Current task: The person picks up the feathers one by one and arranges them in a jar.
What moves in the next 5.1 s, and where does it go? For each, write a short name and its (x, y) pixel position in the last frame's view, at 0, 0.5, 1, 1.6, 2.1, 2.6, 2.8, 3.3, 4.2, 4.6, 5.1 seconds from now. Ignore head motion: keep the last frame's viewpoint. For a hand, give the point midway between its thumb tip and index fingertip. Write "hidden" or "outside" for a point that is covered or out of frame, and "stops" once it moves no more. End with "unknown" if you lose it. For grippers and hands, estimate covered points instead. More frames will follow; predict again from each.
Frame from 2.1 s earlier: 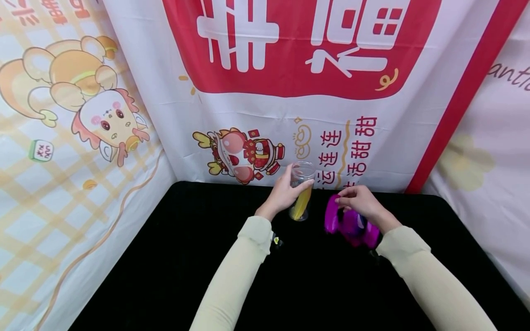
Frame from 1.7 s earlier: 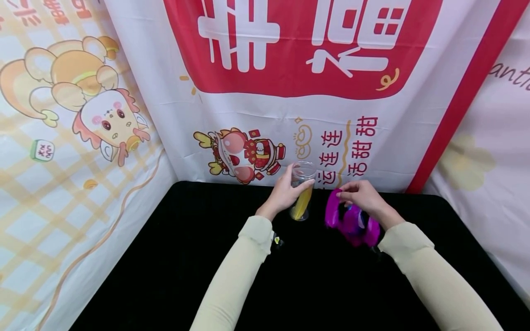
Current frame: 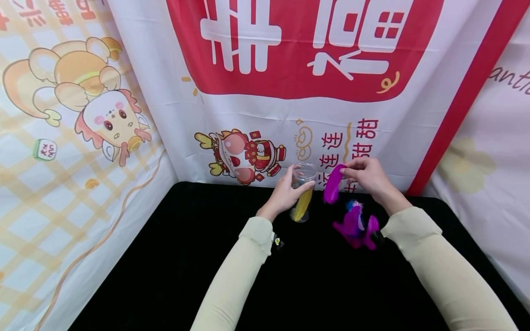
magenta feather: (333, 185) (333, 176) (333, 165) (329, 158) (321, 153) (316, 153) (315, 158) (313, 166) (306, 173) (297, 207) (297, 207)
right hand: (337, 169) (338, 162) (339, 152) (336, 143) (329, 139) (324, 140) (322, 145) (318, 154) (310, 161) (309, 162) (314, 164)

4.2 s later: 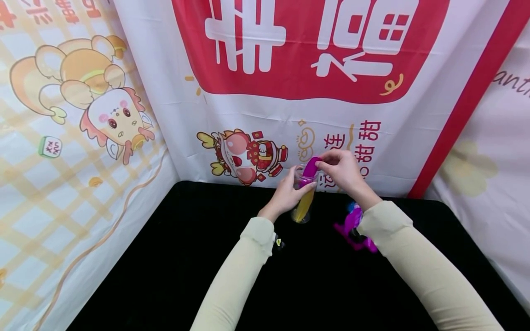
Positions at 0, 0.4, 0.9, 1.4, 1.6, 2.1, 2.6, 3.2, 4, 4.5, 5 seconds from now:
magenta feather: (308, 174) (299, 208) stops
right hand: (313, 162) (312, 163) (317, 165) (321, 167) (323, 169) (326, 170) (329, 174) (333, 179) (340, 186) (342, 189) (345, 192)

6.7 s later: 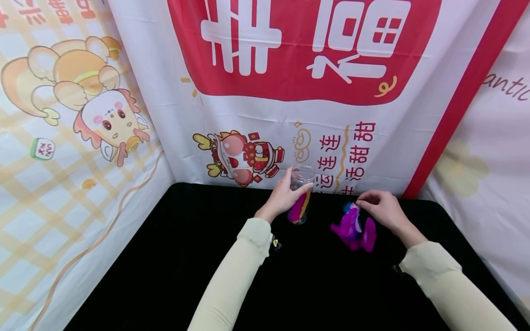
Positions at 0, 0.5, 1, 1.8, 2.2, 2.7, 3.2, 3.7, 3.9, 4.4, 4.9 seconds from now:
right hand: (352, 201) (355, 204) (360, 209) (364, 215) (367, 217) (369, 218) (369, 221) (367, 223) (366, 224) (364, 226) (366, 221)

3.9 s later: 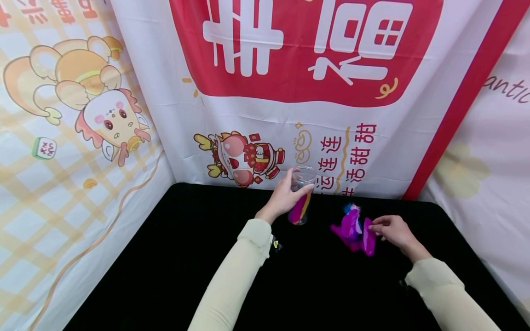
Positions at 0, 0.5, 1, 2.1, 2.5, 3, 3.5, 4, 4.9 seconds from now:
magenta feather: (369, 237) (368, 237) (370, 232) (364, 220) (360, 214) (358, 207) (357, 201) (355, 196) (351, 187)
right hand: (367, 225) (365, 227) (367, 223) (361, 208) (359, 202) (357, 195) (356, 190) (354, 185) (352, 176)

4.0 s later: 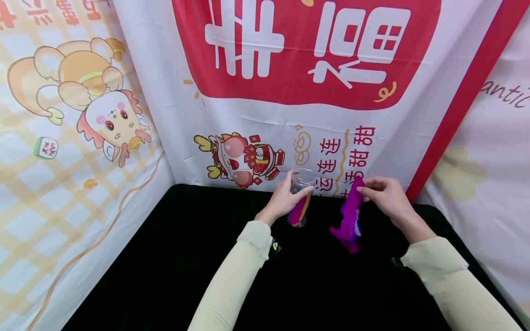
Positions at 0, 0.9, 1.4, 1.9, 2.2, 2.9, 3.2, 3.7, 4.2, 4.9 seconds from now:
magenta feather: (354, 198) (350, 189) (348, 184) (345, 180) (343, 177) (338, 169) (336, 165) (335, 160) (329, 157) (325, 158)
right hand: (353, 187) (351, 177) (350, 173) (347, 169) (346, 166) (341, 157) (340, 154) (338, 150) (334, 147) (330, 149)

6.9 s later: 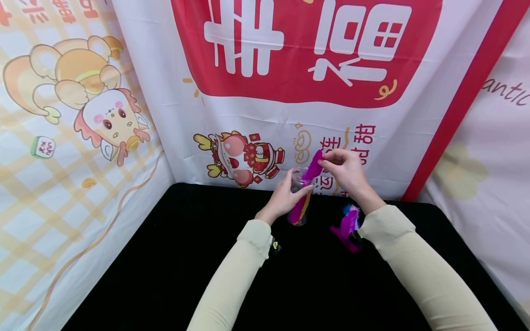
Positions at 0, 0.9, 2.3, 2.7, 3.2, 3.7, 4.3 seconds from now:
magenta feather: (312, 170) (308, 175) (307, 177) (304, 178) (302, 180) (302, 182) (297, 208)
right hand: (316, 160) (311, 164) (307, 166) (304, 167) stops

